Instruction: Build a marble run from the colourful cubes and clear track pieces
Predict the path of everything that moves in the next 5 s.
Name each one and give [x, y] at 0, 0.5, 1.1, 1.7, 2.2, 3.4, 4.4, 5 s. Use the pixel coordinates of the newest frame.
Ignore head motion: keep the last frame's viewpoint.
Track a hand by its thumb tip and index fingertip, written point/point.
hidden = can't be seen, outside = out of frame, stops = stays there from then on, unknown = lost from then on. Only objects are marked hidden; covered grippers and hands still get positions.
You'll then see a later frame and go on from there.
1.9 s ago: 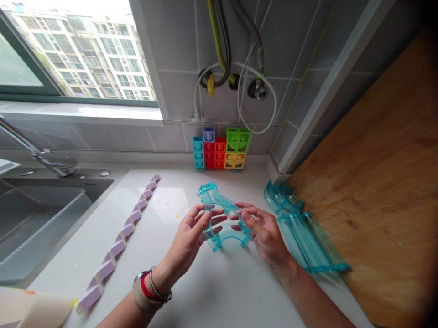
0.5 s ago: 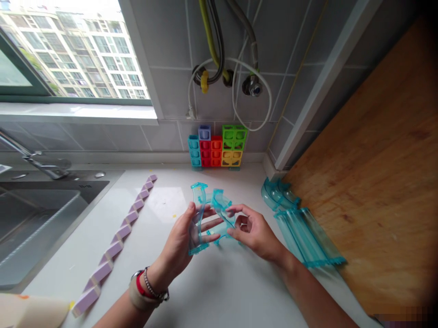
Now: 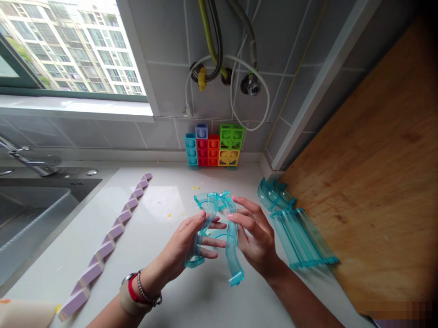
long curved clear teal track piece: [201, 231] [203, 233] [204, 231] [192, 214] [192, 215] [205, 221] [279, 239] [275, 244]
long curved clear teal track piece: [231, 240] [224, 235] [220, 228] [204, 210] [201, 213] [210, 218] [284, 237] [281, 242]
left hand: [208, 211]/[220, 221] [211, 213]/[221, 222] [207, 211]/[218, 217] [189, 207]/[197, 204] [188, 209]/[196, 206] [212, 223]/[205, 211] [206, 221]/[211, 223] [196, 212]/[203, 215]
right hand: [240, 224]/[228, 219] [237, 225]/[220, 220] [232, 227]/[217, 216] [214, 236]/[213, 218] [205, 256]/[209, 216] [211, 260]/[218, 211] [269, 232]/[270, 222] [255, 226]/[259, 216]

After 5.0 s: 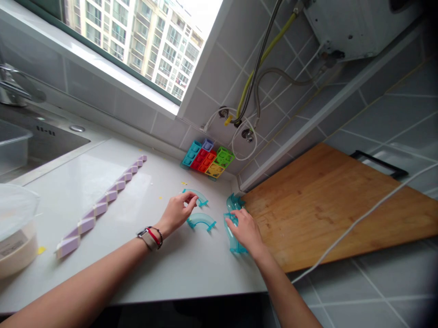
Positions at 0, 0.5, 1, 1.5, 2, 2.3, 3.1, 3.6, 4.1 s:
short curved clear teal track piece: [202, 219] [200, 215] [220, 209] [224, 205] [221, 204] [220, 204] [215, 204] [213, 206] [211, 208]
short curved clear teal track piece: [197, 195] [197, 195] [194, 198] [201, 197] [202, 199] [206, 202] [204, 202] [204, 204] [204, 207]
left hand: [198, 198]/[199, 202] [187, 202]/[192, 192] [191, 201]/[188, 202] [203, 204]/[195, 193] [205, 207]/[201, 198] [208, 209]/[203, 203] [206, 207]/[201, 204] [209, 212]/[202, 205] [208, 215]/[203, 210]
right hand: [228, 219]/[229, 215] [203, 221]/[200, 209] [217, 205]/[215, 205] [223, 203]/[218, 200] [220, 204]/[220, 201] [219, 204]/[219, 201] [217, 205]/[215, 202] stops

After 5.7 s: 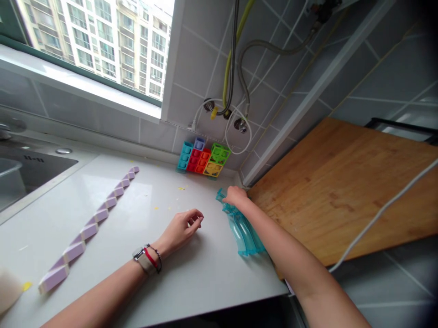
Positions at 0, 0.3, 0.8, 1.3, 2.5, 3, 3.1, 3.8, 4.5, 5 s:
purple and white snake twist puzzle: [100, 217] [100, 217] [100, 217] [100, 217] [109, 222] outside outside hidden hidden hidden
left hand: [203, 219]/[203, 223] [202, 218]/[202, 222] [200, 233]/[200, 235] [171, 218]/[174, 220] [132, 202]/[126, 198] outside outside unknown
right hand: [223, 202]/[228, 195] [220, 196]/[224, 190] [213, 227]/[206, 240] [219, 229]/[210, 229] [213, 230]/[206, 236] [235, 268]/[211, 274] [235, 307]/[211, 322] unknown

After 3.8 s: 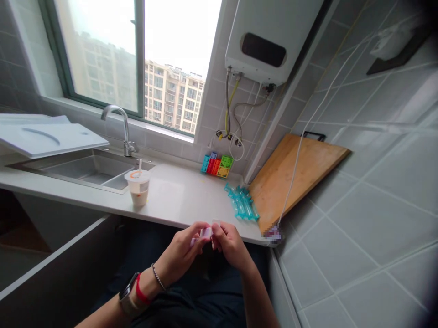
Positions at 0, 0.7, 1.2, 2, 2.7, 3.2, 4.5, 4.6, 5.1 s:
purple and white snake twist puzzle: [200, 238] [193, 250] [193, 250] [196, 247] [197, 265] [199, 258] [206, 278] [206, 261] [203, 252]
left hand: [207, 238]/[209, 233] [206, 249]/[208, 248] [203, 248]/[203, 253] [207, 252]/[205, 254] [205, 278]/[207, 275] [210, 264]/[208, 263] [207, 299]/[193, 297] [207, 274]/[205, 277] [205, 264]/[200, 269]
right hand: [212, 224]/[212, 241] [212, 239]/[213, 256] [204, 250]/[202, 252] [208, 251]/[204, 250] [211, 269]/[201, 269] [197, 264]/[204, 260] [218, 285]/[208, 279] [218, 252]/[210, 257] [207, 243]/[208, 258]

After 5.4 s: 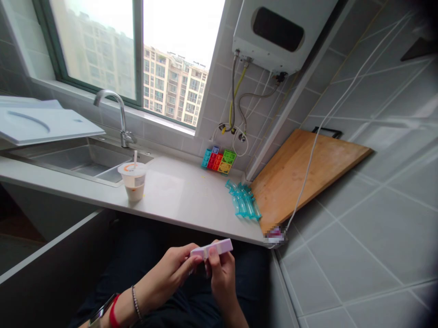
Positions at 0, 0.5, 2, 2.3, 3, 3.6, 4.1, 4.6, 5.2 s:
purple and white snake twist puzzle: [202, 252] [203, 258] [205, 264] [200, 267] [202, 291] [208, 269] [208, 269] [205, 266] [210, 272]
left hand: [203, 257]/[200, 272] [207, 272]/[206, 276] [206, 271]/[201, 282] [202, 263]/[202, 281] [203, 299]/[202, 317] [209, 277]/[202, 281] [212, 273]/[206, 287] [200, 257]/[189, 297] [206, 288]/[201, 296]
right hand: [211, 249]/[207, 263] [220, 256]/[214, 261] [211, 246]/[208, 262] [217, 270]/[208, 260] [202, 281]/[200, 288] [215, 241]/[211, 260] [213, 243]/[211, 261] [195, 263]/[205, 272] [203, 263]/[214, 277]

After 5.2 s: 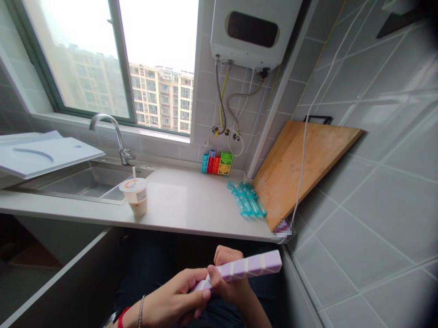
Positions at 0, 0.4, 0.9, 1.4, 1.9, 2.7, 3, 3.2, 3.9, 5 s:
purple and white snake twist puzzle: [218, 276] [222, 287] [221, 267] [221, 286] [228, 259] [226, 256] [227, 260] [227, 262] [224, 247] [238, 269]
left hand: [214, 293]/[211, 301] [212, 304]/[208, 317] [211, 273]/[210, 297] [206, 266]/[206, 310] [215, 280]/[210, 277] [211, 297]/[203, 290] unknown
right hand: [209, 268]/[222, 281] [222, 277]/[219, 293] [213, 264]/[217, 278] [198, 284]/[218, 288] [210, 254]/[216, 266] [212, 270]/[218, 273] unknown

